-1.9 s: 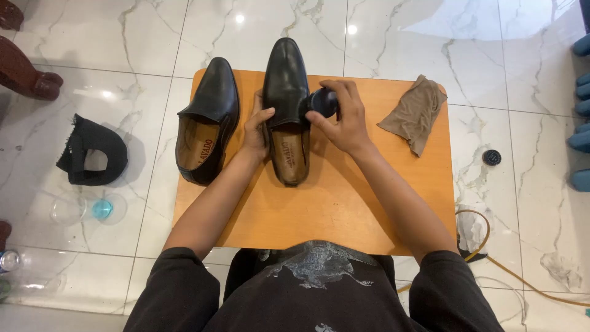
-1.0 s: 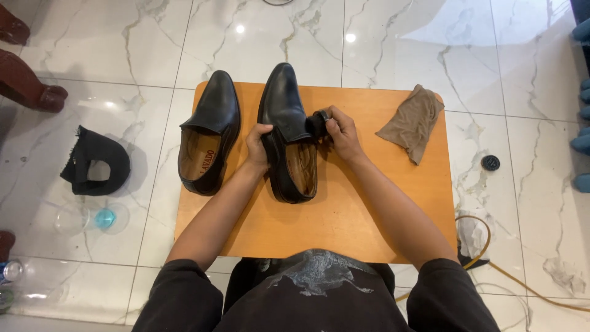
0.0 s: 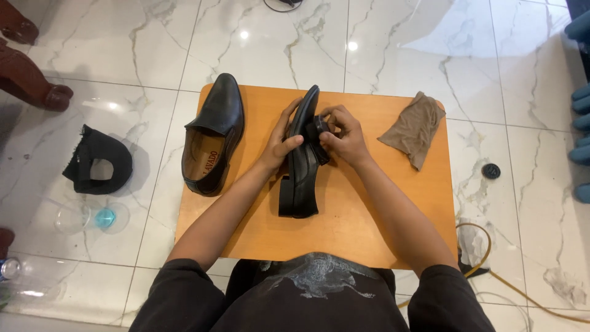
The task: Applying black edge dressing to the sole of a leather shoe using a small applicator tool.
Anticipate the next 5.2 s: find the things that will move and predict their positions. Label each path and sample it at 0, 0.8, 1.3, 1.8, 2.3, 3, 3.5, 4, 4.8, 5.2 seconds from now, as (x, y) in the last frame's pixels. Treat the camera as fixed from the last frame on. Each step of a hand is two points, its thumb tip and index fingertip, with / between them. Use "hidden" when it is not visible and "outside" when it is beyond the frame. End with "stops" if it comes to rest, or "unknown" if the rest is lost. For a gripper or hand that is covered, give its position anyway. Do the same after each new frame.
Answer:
black leather loafer: (300, 155) (300, 156) (302, 157) (305, 169) (305, 167) (304, 167) (305, 166) (305, 165) (307, 162) (307, 160)
small black polish applicator: (318, 128) (313, 131) (322, 116) (325, 110) (324, 107) (322, 113) (322, 115) (318, 117) (314, 131) (315, 137)
left hand: (301, 134)/(297, 96) (289, 125)/(294, 96) (295, 127)/(302, 98) (302, 146)/(308, 98) (300, 142)/(307, 97) (299, 142)/(304, 98) (301, 142)/(306, 98) (299, 140)/(301, 96) stops
right hand: (323, 133)/(335, 132) (314, 150)/(329, 133) (325, 122)/(331, 124) (333, 116)/(338, 102) (336, 110)/(329, 95) (327, 123)/(326, 94) (333, 125)/(328, 97) (320, 122)/(325, 99) (314, 141)/(323, 115) (318, 150)/(322, 124)

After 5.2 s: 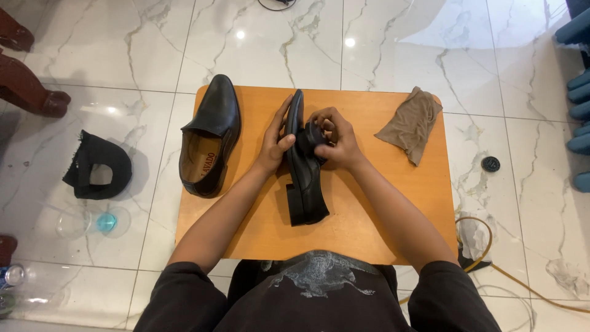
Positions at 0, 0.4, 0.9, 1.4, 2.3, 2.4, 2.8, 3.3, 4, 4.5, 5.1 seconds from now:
small black polish applicator: (311, 137) (313, 142) (315, 144) (316, 143) (309, 141) (314, 127) (305, 134) (305, 131) (318, 107) (323, 103) (310, 120)
right hand: (314, 150)/(318, 124) (321, 138)/(320, 127) (322, 148)/(330, 139) (321, 154)/(330, 139) (309, 165)/(324, 142) (310, 137)/(329, 129) (305, 146)/(325, 134) (305, 142)/(315, 114) (323, 116)/(329, 91) (325, 118)/(328, 94) (309, 131)/(317, 112)

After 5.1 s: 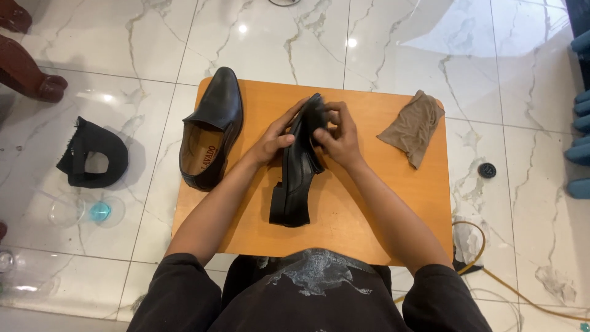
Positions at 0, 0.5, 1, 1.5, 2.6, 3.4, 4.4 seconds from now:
black leather loafer: (297, 160) (294, 163) (291, 162) (290, 158) (286, 162) (284, 159) (290, 151)
small black polish applicator: (316, 116) (331, 105) (317, 130) (319, 119) (295, 179) (295, 169) (288, 186)
left hand: (296, 135)/(307, 96) (292, 134)/(306, 97) (291, 133)/(308, 96) (290, 128)/(303, 93) (292, 123)/(309, 98) (284, 120)/(302, 97) (287, 118)/(297, 90)
right hand: (315, 127)/(324, 108) (330, 116)/(338, 103) (313, 144)/(319, 118) (315, 134)/(322, 103) (305, 195)/(281, 165) (298, 193)/(280, 160) (298, 221)/(269, 178)

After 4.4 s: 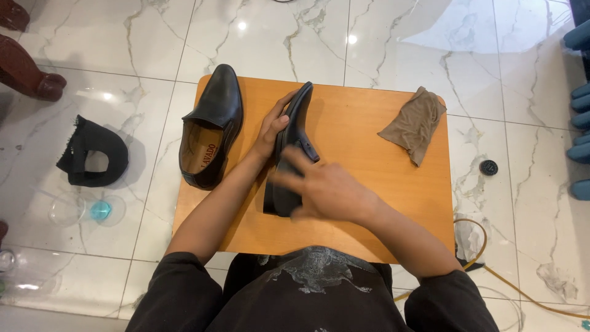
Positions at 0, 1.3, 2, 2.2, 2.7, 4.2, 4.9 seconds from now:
small black polish applicator: (288, 184) (292, 150) (300, 143) (309, 121) (314, 117) (328, 103) (324, 103)
right hand: (297, 219)/(269, 177) (287, 180)/(283, 127) (289, 177)/(309, 142) (298, 143)/(325, 128) (305, 129)/(329, 121) (334, 116)/(335, 83) (332, 112)/(331, 89)

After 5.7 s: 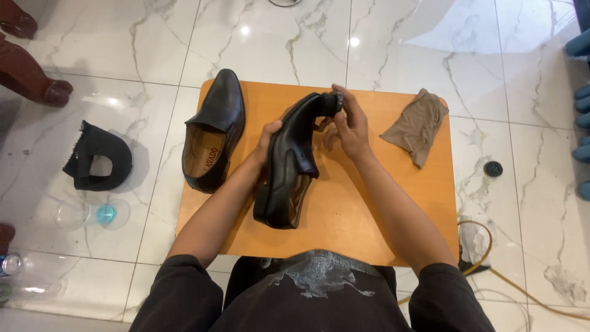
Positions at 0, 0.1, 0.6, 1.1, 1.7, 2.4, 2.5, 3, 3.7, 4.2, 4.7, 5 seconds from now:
black leather loafer: (289, 160) (286, 160) (294, 150) (293, 144) (290, 138) (285, 134) (284, 133) (281, 127) (283, 132) (288, 135) (300, 154) (302, 160)
small black polish applicator: (331, 104) (330, 103) (321, 108) (320, 120) (319, 125) (314, 129) (313, 129) (315, 134) (318, 142) (315, 129) (323, 116) (325, 112)
left hand: (281, 117)/(302, 101) (284, 122)/(305, 108) (281, 119)/(288, 110) (289, 123)/(287, 99) (281, 111)/(275, 90) (273, 106)/(264, 89) (272, 105)/(264, 88) (267, 99)/(258, 82) (270, 102)/(259, 85) (278, 105)/(270, 86) (298, 126)/(290, 110) (301, 132)/(299, 105)
right hand: (344, 112)/(337, 87) (335, 113)/(335, 84) (325, 121)/(331, 88) (325, 130)/(324, 101) (325, 137)/(321, 105) (322, 139)/(315, 110) (322, 140)/(313, 108) (328, 148)/(311, 125) (329, 155)/(309, 126) (325, 138)/(317, 111) (331, 125)/(328, 100) (328, 122)/(331, 94)

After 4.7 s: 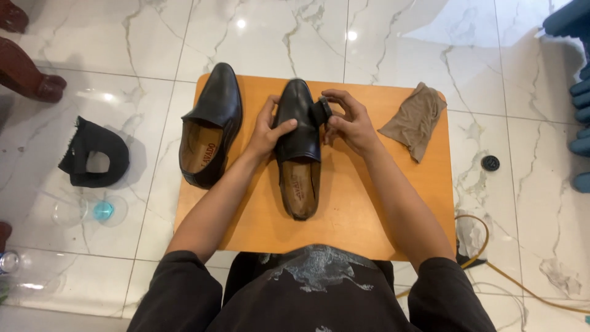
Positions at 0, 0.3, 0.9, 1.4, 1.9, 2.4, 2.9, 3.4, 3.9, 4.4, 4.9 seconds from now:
black leather loafer: (298, 148) (300, 154) (304, 167) (299, 167) (290, 167) (286, 160) (289, 159) (287, 167) (284, 155) (281, 160) (283, 161)
small black polish applicator: (321, 111) (323, 106) (321, 105) (308, 124) (309, 123) (296, 159) (313, 128) (294, 147) (301, 95) (297, 106) (307, 96)
left hand: (296, 120)/(287, 104) (299, 127)/(297, 99) (284, 118)/(309, 124) (288, 113)/(319, 120) (280, 106)/(315, 109) (268, 112)/(307, 109) (274, 106)/(309, 106) (279, 101)/(312, 99) (270, 103)/(303, 100) stops
right hand: (329, 119)/(326, 93) (326, 116)/(329, 88) (313, 116)/(326, 86) (298, 144)/(310, 101) (295, 143)/(306, 104) (292, 186)/(283, 138) (303, 145)/(309, 112) (290, 173)/(284, 124) (285, 115)/(301, 78) (281, 128)/(297, 87) (291, 112)/(311, 78)

